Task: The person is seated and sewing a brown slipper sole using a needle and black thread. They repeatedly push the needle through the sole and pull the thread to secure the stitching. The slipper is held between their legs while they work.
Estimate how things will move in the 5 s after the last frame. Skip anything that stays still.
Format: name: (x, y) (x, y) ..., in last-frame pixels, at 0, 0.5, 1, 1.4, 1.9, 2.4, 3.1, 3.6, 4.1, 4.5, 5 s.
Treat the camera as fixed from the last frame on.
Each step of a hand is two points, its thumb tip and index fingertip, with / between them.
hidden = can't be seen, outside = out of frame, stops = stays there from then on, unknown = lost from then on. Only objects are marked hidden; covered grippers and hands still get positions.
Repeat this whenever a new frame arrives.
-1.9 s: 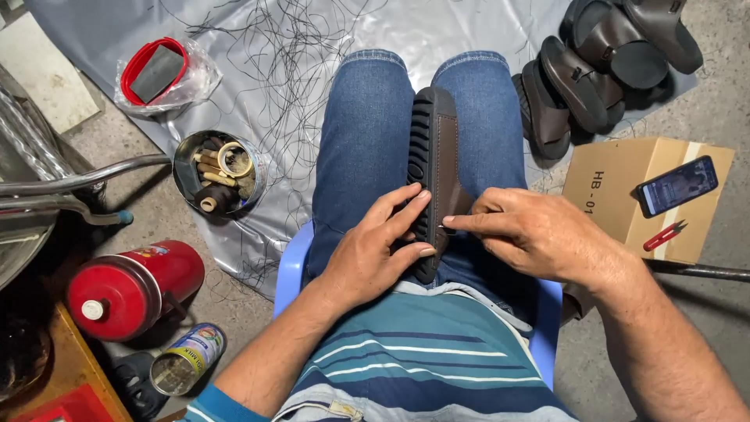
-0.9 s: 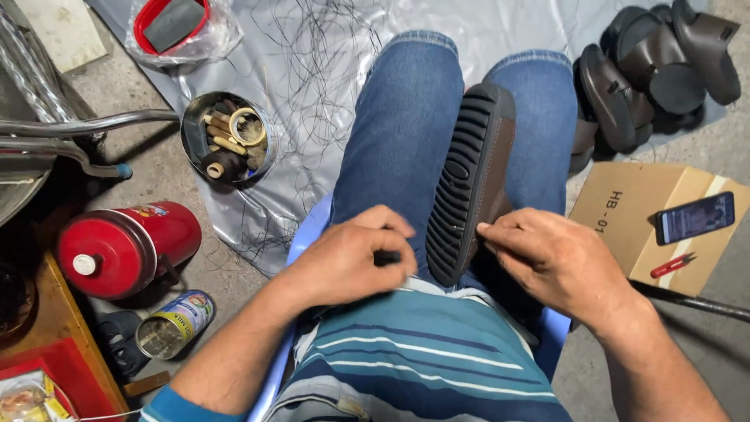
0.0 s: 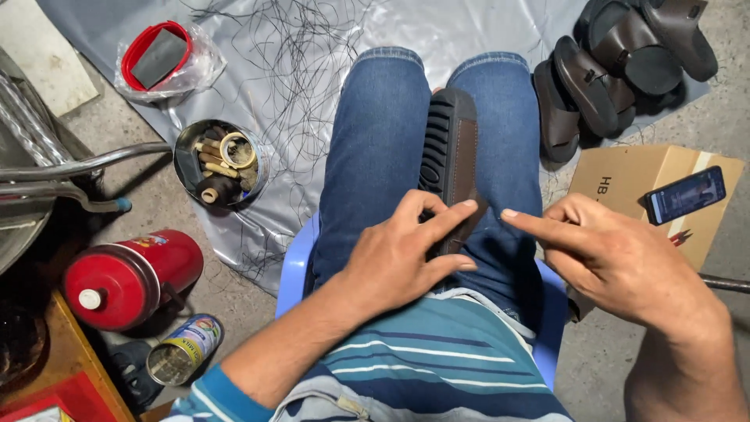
brown slipper with black sole: (448, 173) (455, 176) (451, 188) (455, 192) (454, 186) (452, 189) (454, 183) (454, 181) (451, 187) (452, 191) (456, 184)
sewing awl needle: (477, 236) (489, 237) (495, 231) (500, 227) (507, 224) (477, 230) (469, 229) (465, 229) (460, 229) (456, 228) (462, 233)
black sewing thread: (487, 223) (471, 238) (473, 231) (474, 225) (459, 218) (423, 234) hidden hidden hidden hidden hidden
left hand: (471, 267)/(470, 201) (451, 259)/(456, 249) (430, 267)/(438, 259) (424, 281)/(437, 285) (419, 243)/(443, 219) (352, 191)/(354, 173) (443, 252)/(445, 187) (446, 249)/(451, 191) (450, 260)/(453, 197) (376, 269)/(382, 266) (436, 249)/(445, 215)
right hand: (557, 250)/(506, 214) (485, 241)/(484, 239) outside (490, 228)/(484, 219) (479, 215)/(467, 207) (507, 248)/(471, 214) (507, 237)/(462, 218) (494, 242)/(463, 218) (477, 248)/(464, 233) stops

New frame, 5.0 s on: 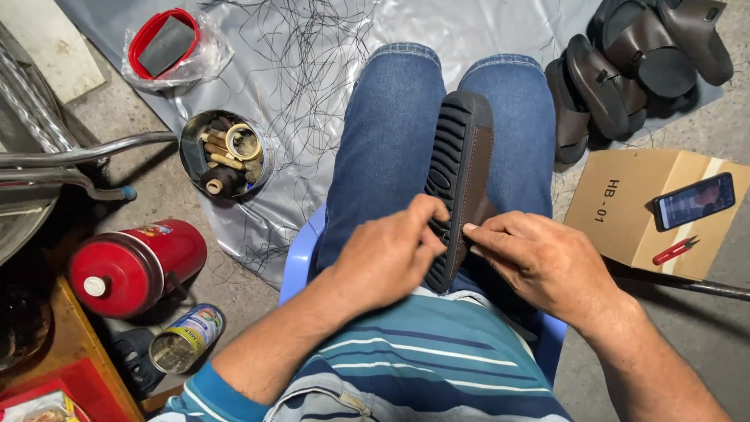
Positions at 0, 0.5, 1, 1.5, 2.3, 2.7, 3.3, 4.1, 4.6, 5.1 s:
brown slipper with black sole: (459, 188) (461, 189) (464, 195) (464, 202) (465, 197) (462, 201) (459, 196) stops
sewing awl needle: (464, 236) (483, 234) (503, 232) (503, 234) (503, 237) (498, 245) (471, 233) (467, 234) (459, 228) (461, 232)
black sewing thread: hidden (500, 234) (491, 228) (484, 229) (473, 229) (427, 239) (356, 222) hidden hidden (442, 222)
left hand: (438, 252)/(448, 218) (470, 266)/(477, 215) (453, 265)/(459, 256) (434, 275)/(445, 259) (449, 282)/(451, 231) (374, 236)/(398, 219) (441, 259)/(446, 207) (449, 256)/(453, 202) (398, 255)/(401, 250) (423, 234)/(434, 210)
right hand: (483, 248)/(467, 236) (563, 264)/(519, 221) (488, 249)/(496, 255) unknown

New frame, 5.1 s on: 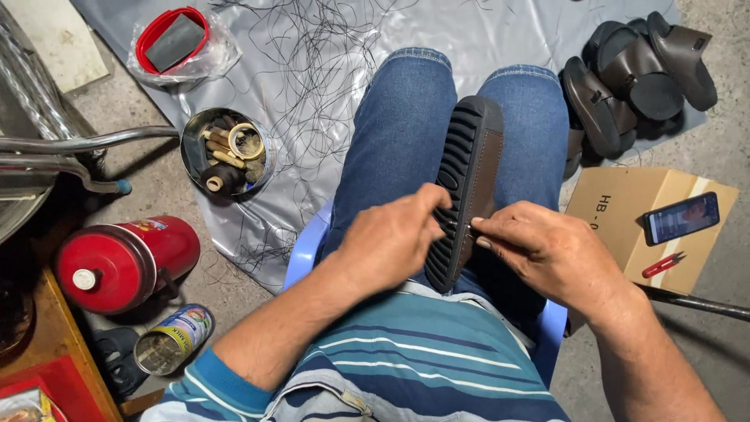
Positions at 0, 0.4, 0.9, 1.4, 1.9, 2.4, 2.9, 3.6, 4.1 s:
sewing awl needle: (471, 229) hidden hidden hidden hidden hidden (506, 226) (502, 218) (482, 224)
black sewing thread: (451, 219) (472, 221) (502, 224) (500, 220) (470, 243) hidden hidden (404, 220) hidden
left hand: (433, 230)/(445, 207) (453, 245)/(472, 208) (493, 258)/(491, 217) (483, 235)/(489, 229) (455, 255)/(462, 251) (443, 252)/(446, 233) (423, 323)/(431, 338) (353, 189)/(371, 212) (453, 245)/(464, 183)
right hand: (484, 244)/(472, 222) (573, 242)/(531, 201) (553, 245)/(516, 209) (547, 252)/(517, 198) (483, 252)/(486, 241) unknown

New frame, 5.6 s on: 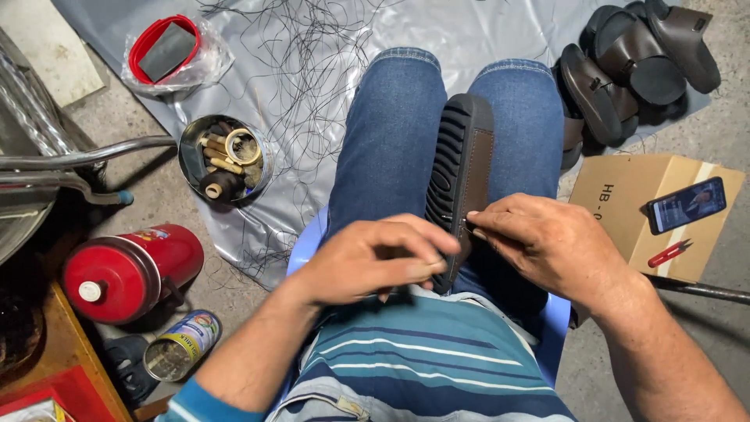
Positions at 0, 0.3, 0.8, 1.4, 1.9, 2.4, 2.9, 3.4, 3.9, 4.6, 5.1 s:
sewing awl needle: (468, 224) (465, 224) (491, 222) (520, 220) (500, 257) (497, 233) (502, 223) (494, 209) (474, 220) (476, 221) (468, 217)
black sewing thread: hidden (442, 221) (513, 245) (498, 228) (464, 259) (474, 231) (467, 214) (392, 218) hidden hidden hidden
left hand: (427, 269)/(432, 268) (429, 224)/(428, 199) (451, 246)/(469, 202) (486, 234)/(495, 220) (451, 263)/(458, 256) (428, 245)/(446, 209) (443, 271)/(457, 211) (333, 182)/(352, 192) (455, 256)/(449, 217) (455, 251)/(449, 221) (454, 248)/(451, 222)
right hand: (484, 237)/(469, 217) (477, 239)/(470, 219) (596, 231)/(547, 190) (511, 242)/(506, 193) (481, 261)/(482, 257) (497, 234)/(493, 212) (478, 214)/(481, 209) (506, 246)/(491, 203) (510, 231)/(472, 209) (513, 231)/(471, 209) (499, 228)/(471, 210)

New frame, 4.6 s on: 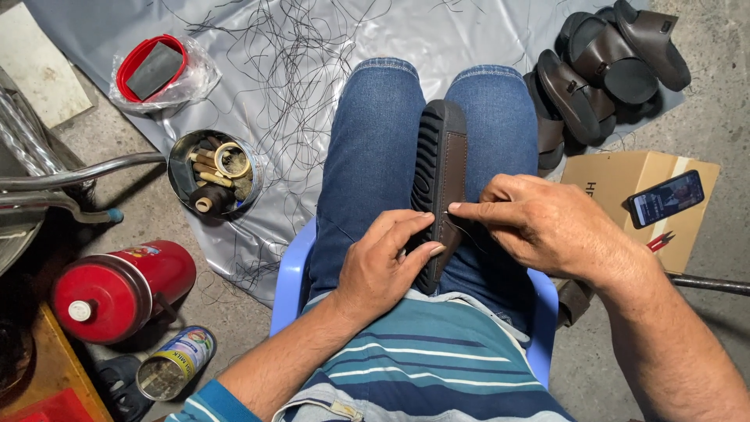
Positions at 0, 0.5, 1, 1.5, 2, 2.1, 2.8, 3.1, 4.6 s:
sewing awl needle: (457, 218) (449, 215) (441, 211) (443, 212) (444, 212) (445, 211) hidden hidden hidden
black sewing thread: hidden hidden hidden hidden hidden hidden hidden (484, 217) (509, 216)
left hand: (438, 248)/(430, 219) (437, 246)/(432, 220) (443, 249)/(435, 222) (439, 256)/(430, 222) (426, 249)/(429, 223) (383, 242)/(389, 234) (415, 230)/(452, 194) (432, 232)/(449, 190) (416, 246)/(417, 214)
right hand: (494, 227)/(452, 207) (480, 224)/(452, 208) (462, 223)/(454, 209) (481, 230)/(453, 210) (458, 226)/(449, 207) (463, 229)/(451, 206) (467, 232)/(452, 208) (550, 234)/(508, 192) (696, 171)/(684, 142)

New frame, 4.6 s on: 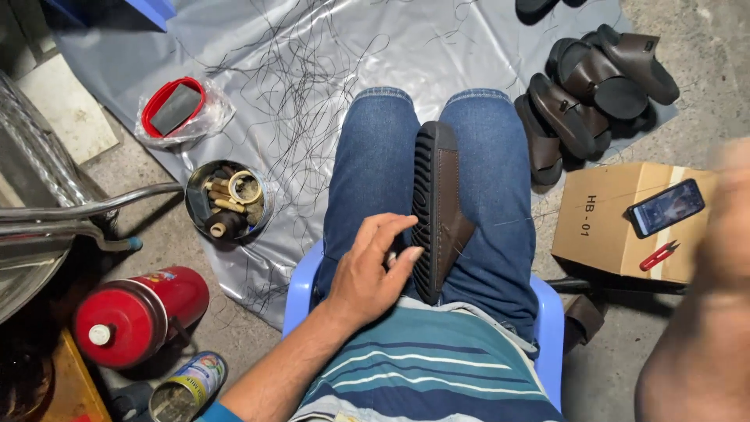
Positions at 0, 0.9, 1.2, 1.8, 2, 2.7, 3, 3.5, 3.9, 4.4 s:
brown slipper with black sole: (438, 209) (438, 201) (436, 201) (435, 198) (435, 199) (434, 197) (437, 197) (437, 194) (440, 198) (444, 191)
sewing awl needle: hidden (487, 204) (482, 215) (452, 215) (452, 215) (445, 214) (439, 213) hidden hidden hidden
black sewing thread: (504, 223) (447, 207) (400, 221) hidden hidden hidden hidden hidden hidden (477, 200)
left hand: (415, 252)/(415, 222) (414, 242)/(428, 218) (323, 207)/(342, 198) (436, 246)/(426, 216) (435, 245)/(426, 216) (433, 249)/(429, 220) (435, 250)/(435, 222) (417, 238)/(428, 235) (411, 233)/(452, 196) (460, 217)/(463, 204)
right hand: (675, 173)/(660, 146) (460, 204)/(453, 196) (499, 237)/(474, 201) (487, 225)/(449, 206) (488, 226)/(448, 207) (469, 220)/(447, 208) (457, 220)/(450, 209) (466, 229)/(447, 211) (493, 245)/(460, 211) (537, 222)/(494, 183)

